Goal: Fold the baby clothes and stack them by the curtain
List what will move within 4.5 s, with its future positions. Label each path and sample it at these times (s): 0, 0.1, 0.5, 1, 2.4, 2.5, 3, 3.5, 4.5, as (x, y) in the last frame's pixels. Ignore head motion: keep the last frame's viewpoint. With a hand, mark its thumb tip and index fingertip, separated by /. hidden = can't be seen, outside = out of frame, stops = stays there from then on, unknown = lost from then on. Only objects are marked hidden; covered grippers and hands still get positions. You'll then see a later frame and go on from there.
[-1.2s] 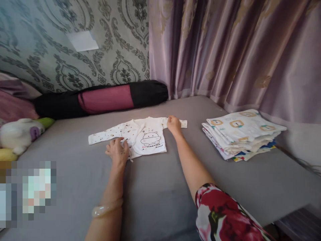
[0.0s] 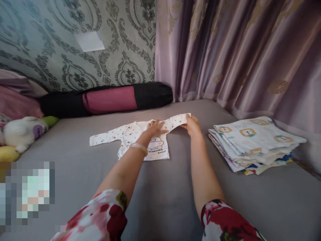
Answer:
left hand: (168, 131)/(164, 122) (169, 131)/(165, 122) (166, 131)/(162, 122) (137, 145)/(134, 138) (137, 146)/(138, 139) stops
right hand: (186, 115)/(184, 116) (183, 114)/(181, 115) (173, 115)/(172, 116) (160, 117)/(158, 117) (141, 133)/(140, 127) (141, 132)/(140, 127) (149, 127)/(157, 121) (155, 125)/(161, 119) (144, 127)/(148, 121)

